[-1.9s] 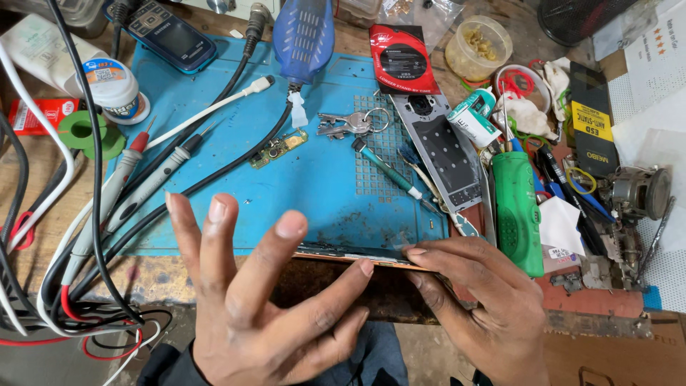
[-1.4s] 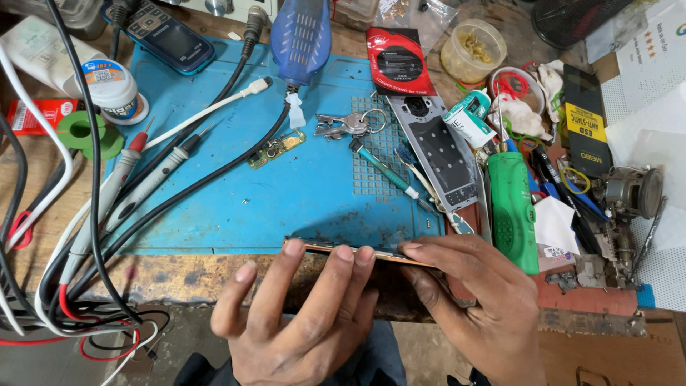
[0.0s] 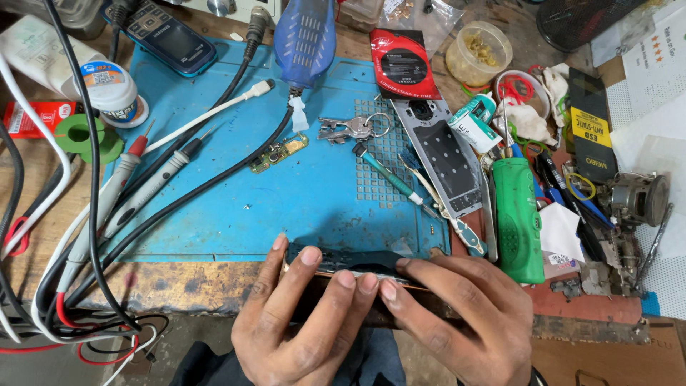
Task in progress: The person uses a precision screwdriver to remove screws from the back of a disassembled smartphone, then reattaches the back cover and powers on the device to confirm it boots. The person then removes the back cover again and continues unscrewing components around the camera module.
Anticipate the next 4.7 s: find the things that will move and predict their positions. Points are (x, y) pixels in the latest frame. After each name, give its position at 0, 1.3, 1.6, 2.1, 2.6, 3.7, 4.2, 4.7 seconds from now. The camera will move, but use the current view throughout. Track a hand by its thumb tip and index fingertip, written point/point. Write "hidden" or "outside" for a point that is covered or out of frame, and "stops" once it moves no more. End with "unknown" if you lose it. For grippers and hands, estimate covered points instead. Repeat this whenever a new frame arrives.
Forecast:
black smartphone without back cover: (367, 267) (363, 287) (363, 286) (368, 296) (370, 285) (363, 283) (360, 284) (358, 282)
left hand: (362, 287)/(372, 277) (377, 320)/(352, 321) (372, 321)/(348, 319) (367, 338)/(371, 255) (331, 323)/(336, 306) (405, 136)/(450, 79) (410, 234)/(477, 144) (463, 280)/(509, 125)
right hand: (392, 304)/(383, 283) (386, 312)/(375, 320) (387, 313)/(376, 322) (379, 316)/(379, 316) (385, 312)/(376, 319) (384, 313)/(375, 313) (380, 318)/(376, 320) (384, 321)/(381, 322)

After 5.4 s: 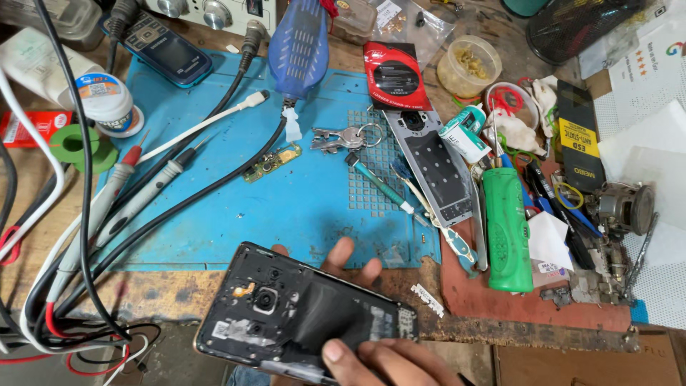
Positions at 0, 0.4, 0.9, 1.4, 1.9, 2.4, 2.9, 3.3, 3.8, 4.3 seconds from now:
black smartphone without back cover: (305, 320) (265, 344) (367, 346) (423, 356) (433, 358) (426, 352) (367, 303) (370, 303) (378, 304) (373, 303)
left hand: (263, 298)/(294, 249) (136, 360)/(279, 261) (295, 310)/(388, 291) (364, 306)/(452, 315) (383, 308)/(472, 376) (378, 305)/(454, 327) (307, 276)/(412, 277) (307, 271)/(416, 274) (287, 285)/(396, 280) (285, 270)/(402, 272)
right hand: (337, 354)/(328, 328) (528, 290)/(553, 218) (449, 292)/(438, 215) (474, 290)/(495, 230) (482, 292)/(515, 241) (467, 279)/(501, 228) (434, 381)/(428, 327) (443, 302)/(416, 288) (418, 305)/(435, 295) (387, 298)/(351, 280)

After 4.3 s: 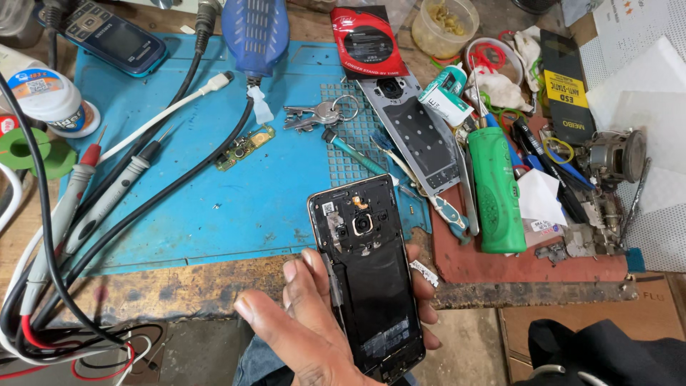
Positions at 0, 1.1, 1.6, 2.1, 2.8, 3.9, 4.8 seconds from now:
black smartphone without back cover: (367, 279) (365, 218) (358, 282) (351, 281) (356, 277) (349, 292) (257, 351)
teal precision screwdriver: (364, 162) (364, 162) (364, 162) (364, 162) (364, 162) (362, 156) (274, 171)
left hand: (273, 255)/(394, 245) (271, 270)/(390, 247) (287, 259)/(401, 246) (282, 264)/(395, 247) (284, 259)/(399, 242) (277, 279)/(392, 256) (198, 360)/(283, 297)
right hand: (384, 272)/(345, 258) (291, 330)/(275, 289) (478, 232)/(483, 197) (475, 242)/(485, 217) (429, 278)/(453, 206) (390, 188)/(396, 166) (276, 193)/(279, 167)

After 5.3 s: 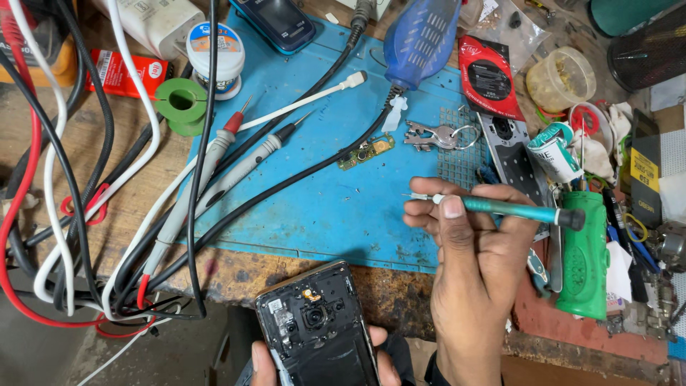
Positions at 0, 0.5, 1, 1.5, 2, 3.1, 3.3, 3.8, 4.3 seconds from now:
black smartphone without back cover: (324, 348) (326, 348) (327, 349) (377, 366) (392, 365) (384, 365) (385, 364) (390, 359) (392, 357)
teal precision screwdriver: (495, 207) (454, 190) (459, 196) (529, 308) (541, 358) (557, 360) (552, 370) (549, 338) (524, 335)
left hand: (247, 341)/(354, 314) (251, 338)/(375, 328) (259, 342)/(379, 328) (317, 336)/(415, 349) (325, 337)/(417, 325) (322, 329)/(398, 305) (322, 328)/(397, 304) (326, 325)/(434, 345) (324, 326)/(430, 332)
right hand: (455, 204)/(478, 191) (417, 188)/(437, 174) (429, 197)/(448, 180) (508, 304)/(629, 292) (510, 373)/(516, 342) (522, 372)/(526, 342) (521, 369)/(521, 351) (514, 350)/(523, 321) (543, 357)/(519, 308)

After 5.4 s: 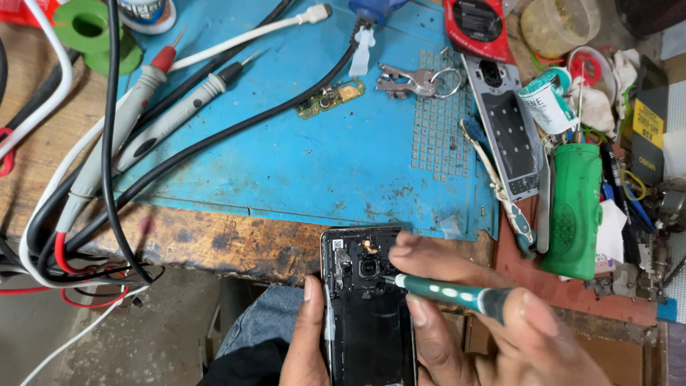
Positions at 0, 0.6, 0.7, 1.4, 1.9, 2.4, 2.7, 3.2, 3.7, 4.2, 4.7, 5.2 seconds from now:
black smartphone without back cover: (368, 318) (361, 311) (361, 314) (349, 318) (349, 310) (347, 321) (348, 312) stops
teal precision screwdriver: (448, 293) (438, 270) (442, 268) (389, 108) (485, 178) (409, 263) (482, 255) (469, 251) (472, 255) (451, 317) (490, 284) (498, 230)
left hand: (306, 281)/(379, 260) (295, 278)/(394, 272) (298, 277)/(389, 261) (285, 292)/(393, 304) (290, 289)/(394, 302) (277, 296)/(356, 278) (281, 285)/(395, 302) (277, 288)/(394, 304) (278, 287)/(394, 303) (279, 285)/(371, 271) (283, 287)/(391, 288) (285, 285)/(397, 295)
right hand: (491, 280)/(427, 265) (414, 309)/(494, 253) (421, 289)/(497, 239) (365, 144)/(460, 85) (461, 207)/(570, 167) (404, 248)/(526, 166) (476, 269)/(569, 239) (459, 261)/(548, 238) (462, 256)/(559, 234) (426, 297)/(423, 265) (458, 290)/(552, 250) (450, 232)/(470, 200)

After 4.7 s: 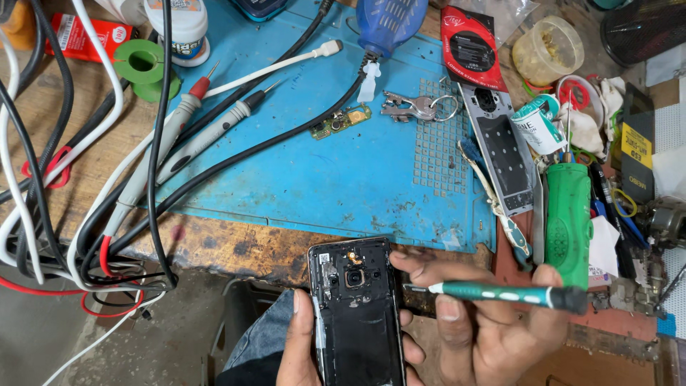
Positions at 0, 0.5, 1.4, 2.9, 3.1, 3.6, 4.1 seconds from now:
teal precision screwdriver: (488, 293) (495, 244) (513, 228) (473, 235) (474, 235) (475, 236) (481, 285)
left hand: (293, 298)/(395, 299) (295, 296)/(402, 307) (296, 298)/(401, 312) (295, 299)/(403, 315) (295, 299)/(402, 314) (295, 300)/(400, 314) (297, 301)/(399, 309)
right hand: (458, 298)/(545, 261) (451, 245)/(469, 216) (483, 230)/(502, 209) (444, 245)/(550, 194) (446, 244)/(552, 193) (443, 245)/(552, 195) (561, 263)/(468, 274)

